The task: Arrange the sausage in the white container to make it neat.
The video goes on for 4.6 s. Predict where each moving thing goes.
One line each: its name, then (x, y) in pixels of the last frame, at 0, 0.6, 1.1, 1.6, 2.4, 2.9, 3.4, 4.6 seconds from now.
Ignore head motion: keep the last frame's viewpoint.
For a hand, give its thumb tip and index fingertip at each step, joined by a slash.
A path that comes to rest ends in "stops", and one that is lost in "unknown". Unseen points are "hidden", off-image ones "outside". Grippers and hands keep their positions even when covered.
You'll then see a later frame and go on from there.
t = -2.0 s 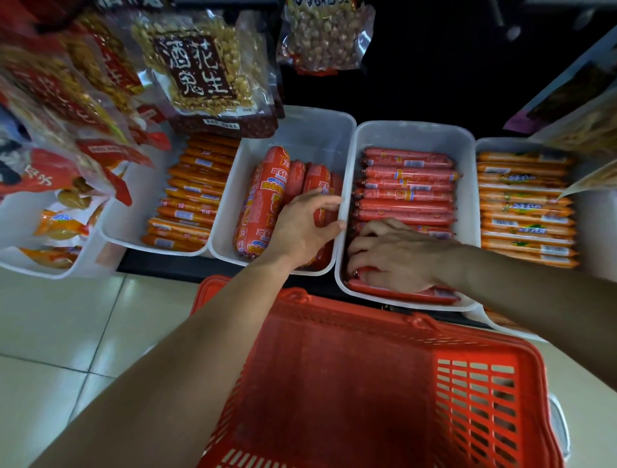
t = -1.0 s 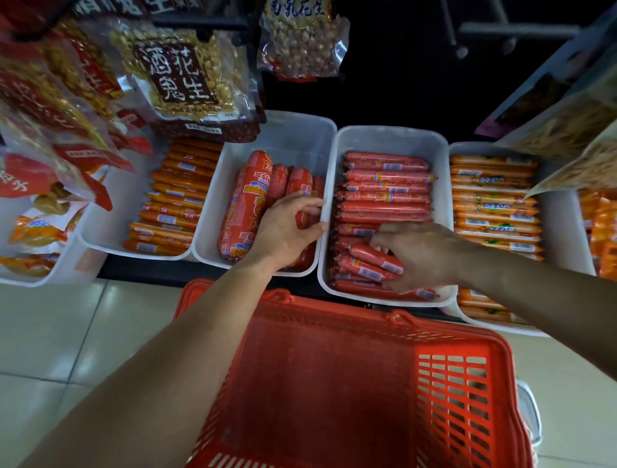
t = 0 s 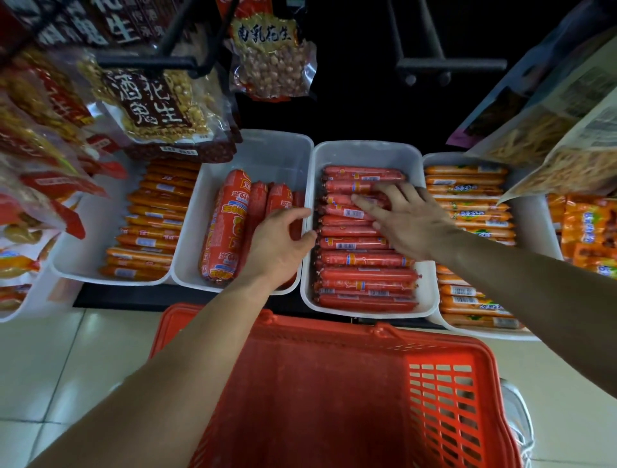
pair of thin red sausages: (359, 207) (363, 190) (363, 185) stops
thick red sausage with barcode: (227, 226) (227, 226) (227, 226) (227, 226) (227, 226) (227, 226) (225, 223) (196, 230)
thick red sausage with yellow label: (252, 229) (252, 229) (252, 229) (252, 229) (252, 229) (252, 229) (245, 233) (224, 231)
thick red sausage with barcode: (275, 232) (275, 232) (275, 232) (275, 232) (275, 232) (275, 232) (271, 232) (255, 232)
left hand: (313, 230)/(309, 208) (344, 205)/(343, 176) (348, 215)/(348, 200) (343, 222)/(331, 201) (305, 252)/(314, 235) (266, 260)/(274, 245) (223, 273)/(245, 243) (183, 251)/(191, 215)
right hand: (372, 224)/(357, 189) (369, 197)/(364, 163) (384, 188)/(378, 153) (366, 249)/(353, 215) (364, 258)/(360, 213) (341, 249)/(337, 202) (250, 272)/(246, 224) (239, 273)/(238, 230)

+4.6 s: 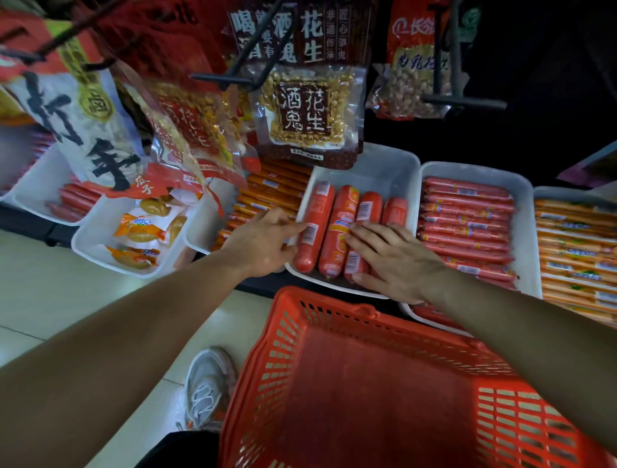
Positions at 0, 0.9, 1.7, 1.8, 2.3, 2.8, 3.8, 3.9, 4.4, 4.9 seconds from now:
thick red sausage: (389, 239) (388, 246) (389, 247) (388, 250) (388, 251) (387, 250) (386, 246) (387, 245) (403, 245) (403, 245)
left hand: (298, 243)/(306, 212) (293, 241)/(300, 214) (294, 240)/(299, 211) (298, 235)/(299, 204) (320, 252)/(325, 216) (319, 252)/(326, 215) (315, 248)/(327, 218) (318, 245)/(326, 217) (417, 278)/(425, 252) (437, 275)/(438, 244)
right hand: (352, 272)/(347, 232) (310, 195)/(330, 184) (314, 199)/(330, 182) (340, 196)/(355, 181) (350, 196)/(372, 201) (348, 199)/(362, 202) (374, 233)/(388, 199) (376, 233)/(388, 200) (468, 294)/(472, 257) (479, 281)/(479, 251)

